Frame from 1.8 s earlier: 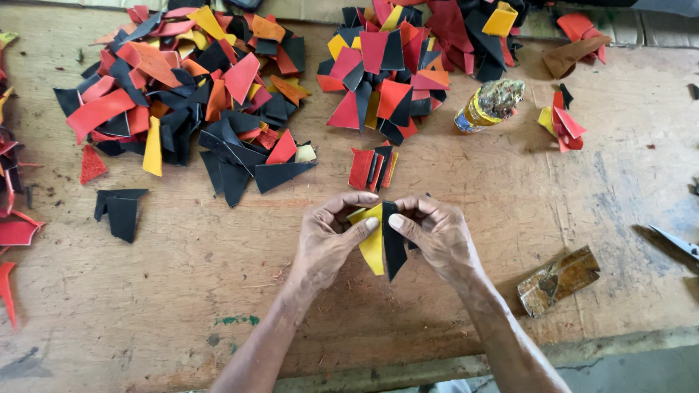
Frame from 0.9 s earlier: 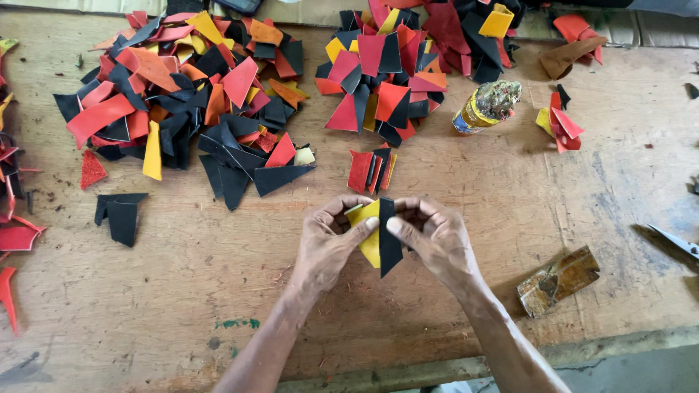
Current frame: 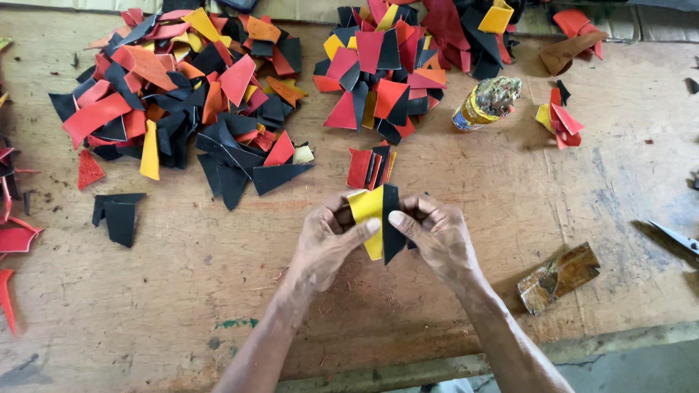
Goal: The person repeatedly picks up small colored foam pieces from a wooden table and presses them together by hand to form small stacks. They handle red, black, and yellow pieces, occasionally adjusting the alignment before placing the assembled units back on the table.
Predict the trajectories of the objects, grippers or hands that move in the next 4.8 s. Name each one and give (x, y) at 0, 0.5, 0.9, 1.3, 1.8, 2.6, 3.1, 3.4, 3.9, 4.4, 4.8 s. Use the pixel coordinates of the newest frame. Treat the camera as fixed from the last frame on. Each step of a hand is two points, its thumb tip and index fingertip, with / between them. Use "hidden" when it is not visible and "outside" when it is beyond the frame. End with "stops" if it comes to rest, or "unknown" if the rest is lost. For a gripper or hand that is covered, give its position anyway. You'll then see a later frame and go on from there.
large yellow-and-black joined foam piece: (378, 218) (377, 216) (378, 208) (379, 208) (379, 203) (381, 202) (391, 203) (399, 205) (394, 205) (388, 233) (390, 241)
left hand: (375, 225)/(369, 196) (376, 222)/(371, 195) (376, 228)/(372, 201) (377, 227)/(374, 202) (375, 235)/(372, 201) (375, 235)/(376, 204) (380, 238)/(381, 218) (383, 240)/(392, 221) (390, 224)/(395, 208) (382, 219)/(383, 204) (385, 228)/(387, 213)
right hand: (394, 219)/(391, 213) (391, 229)/(388, 228) (394, 230)/(389, 221) (394, 232)/(392, 233) (391, 237)/(389, 227) (395, 236)/(390, 223) (395, 245)/(395, 227) (396, 239)/(393, 221) (398, 227)/(391, 228) (402, 224)/(395, 229) (399, 220)/(391, 218)

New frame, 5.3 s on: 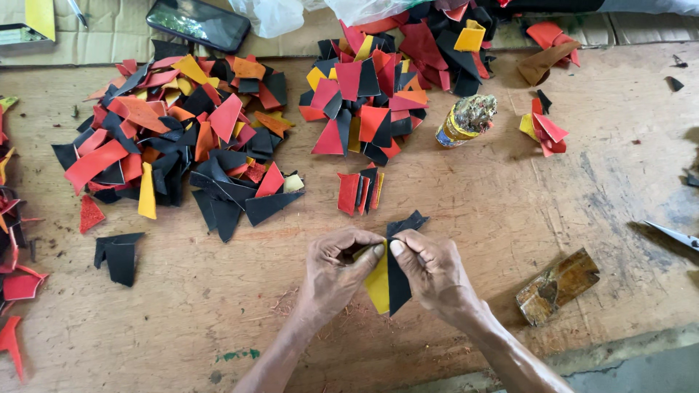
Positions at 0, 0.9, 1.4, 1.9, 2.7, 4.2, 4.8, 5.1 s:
large yellow-and-black joined foam piece: (387, 277) (381, 223) (362, 258) (380, 275) (381, 106) stops
small yellow foam strip: (377, 190) (377, 190) (377, 190) (377, 190) (371, 199) (405, 198) (412, 226) (388, 268)
red triangular foam piece: hidden hidden hidden hidden hidden (401, 191) (407, 216) (392, 247)
small stack of red and black foam pieces: (353, 193) (353, 193) (353, 193) (353, 193) (350, 195) (352, 222) (352, 210) (354, 201)
black wedge-shaped foam piece: hidden hidden (372, 183) (372, 183) (365, 191) (382, 202) stops
left hand: (380, 250)/(383, 246) (383, 256)/(376, 229) (368, 234)/(367, 227) (354, 224)/(359, 220) (359, 234)/(355, 190) (347, 244)/(343, 189) (373, 251)/(355, 213) (379, 250)/(385, 226)
right hand: (393, 246)/(393, 257) (390, 249)/(392, 251) (364, 290)/(368, 280) (394, 298)/(391, 269) (388, 210)/(375, 171) (411, 208)/(415, 203) (421, 236)/(428, 231) (395, 270)/(402, 270)

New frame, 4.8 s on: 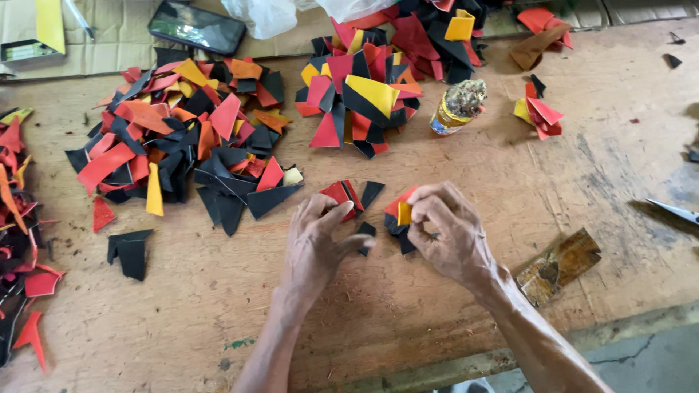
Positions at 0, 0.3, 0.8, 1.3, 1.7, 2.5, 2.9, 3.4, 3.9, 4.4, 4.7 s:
small yellow foam strip: (404, 213) (382, 254) (413, 264) (409, 293) (446, 266) (429, 264) (434, 258) (436, 255) (429, 254) (410, 253) (405, 251)
red triangular foam piece: (399, 203) (384, 233) (377, 248) (385, 283) stops
small black foam piece: (407, 242) (407, 242) (407, 242) (407, 242) (414, 239) (415, 224) (418, 219) (384, 219) (395, 240) (389, 252) (387, 249)
left hand: (369, 240)/(350, 203) (373, 238)/(380, 215) (360, 258)/(366, 238) (357, 225)/(354, 227) (398, 248)/(405, 232) (393, 258)/(413, 233) (393, 237)/(415, 223) (378, 224)/(378, 210) (384, 247)/(377, 238) (389, 255)/(382, 212) (388, 254)/(382, 212)
right hand: (416, 223)/(421, 218) (391, 257)/(397, 257) (421, 257)/(415, 243) (419, 291)/(414, 278) (451, 263)/(446, 248) (436, 260)/(435, 253) (437, 253)/(439, 253) (443, 247)/(442, 252) (431, 258)/(429, 234) (417, 262)/(420, 234) (413, 259)/(416, 232)

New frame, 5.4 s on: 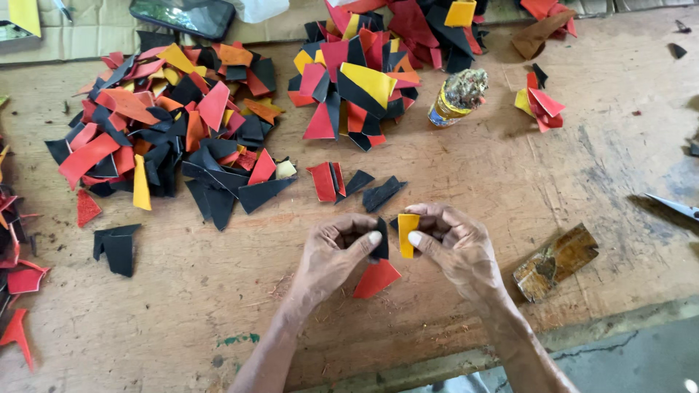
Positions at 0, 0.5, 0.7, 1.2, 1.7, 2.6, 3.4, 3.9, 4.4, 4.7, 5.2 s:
small yellow foam strip: (407, 235) (396, 236) (396, 235) (435, 235) (403, 240) (389, 236) (389, 239) (393, 247) (396, 247) stops
small black foam piece: (380, 239) (380, 235) (379, 234) (372, 238) (365, 232) (371, 237) (371, 238) (376, 246) stops
right hand: (410, 239)/(409, 214) (399, 244)/(403, 213) (403, 243)/(409, 210) (423, 240)/(427, 225) (409, 246)/(401, 229) (395, 242)/(390, 222) (395, 242)/(392, 224) (392, 234)/(389, 236) stops

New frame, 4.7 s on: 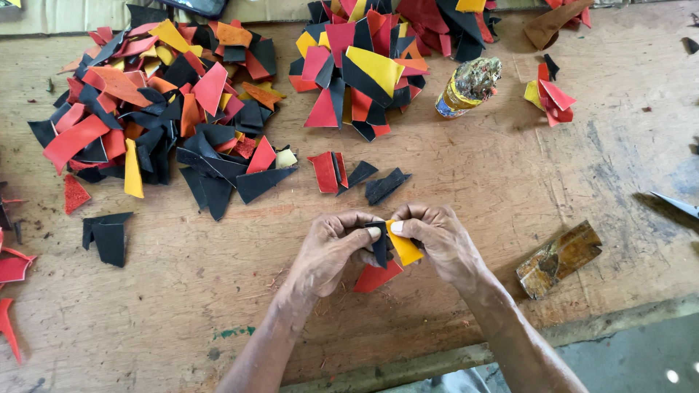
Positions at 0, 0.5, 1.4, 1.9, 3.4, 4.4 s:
small yellow foam strip: (404, 243) (399, 242) (398, 242) (395, 241) (390, 220) (390, 215)
small black foam piece: (378, 243) (380, 243) (378, 241) (378, 241) (372, 220) (372, 216)
left hand: (374, 231)/(385, 225) (379, 233)/(386, 222) (377, 234)/(382, 219) (378, 232)/(382, 219) (376, 232)/(374, 200) (379, 235)/(370, 191)
right hand: (396, 224)/(393, 230) (394, 226)/(393, 230) (397, 228)/(392, 231) (391, 229)/(388, 228) (398, 238)/(392, 230) (397, 233)/(394, 224)

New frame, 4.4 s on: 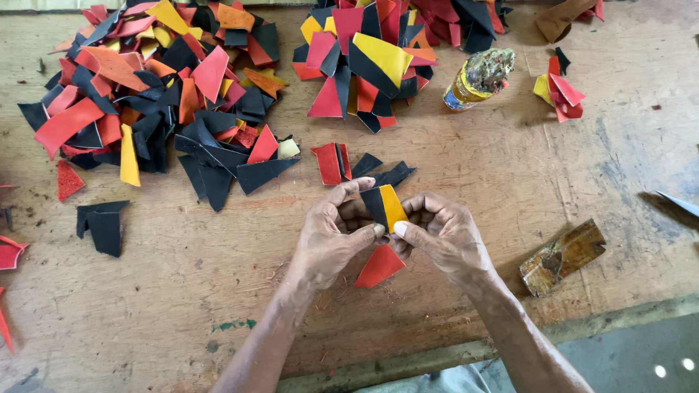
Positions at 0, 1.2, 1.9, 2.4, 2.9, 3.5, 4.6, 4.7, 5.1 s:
small yellow foam strip: (393, 207) (403, 218) (396, 234) (392, 226) (403, 238) (395, 236) (393, 235) (392, 234) (388, 231)
small black foam piece: (375, 207) (385, 214) (380, 233) (376, 227) (387, 231) (381, 238) (380, 239) (378, 240) (375, 236)
left hand: (382, 228)/(373, 182) (382, 217)/(388, 211) (383, 220)/(388, 210) (375, 214)/(376, 207) (394, 224)/(396, 213) (385, 218)/(386, 215) (382, 217)/(385, 214) stops
right hand: (399, 225)/(397, 216) (402, 219)/(397, 223) (397, 226)/(391, 238) (400, 221)/(392, 231) (401, 223)/(400, 234) (397, 224)/(395, 233) (387, 223)/(395, 233) (393, 232)/(391, 235) (393, 237)/(387, 234)

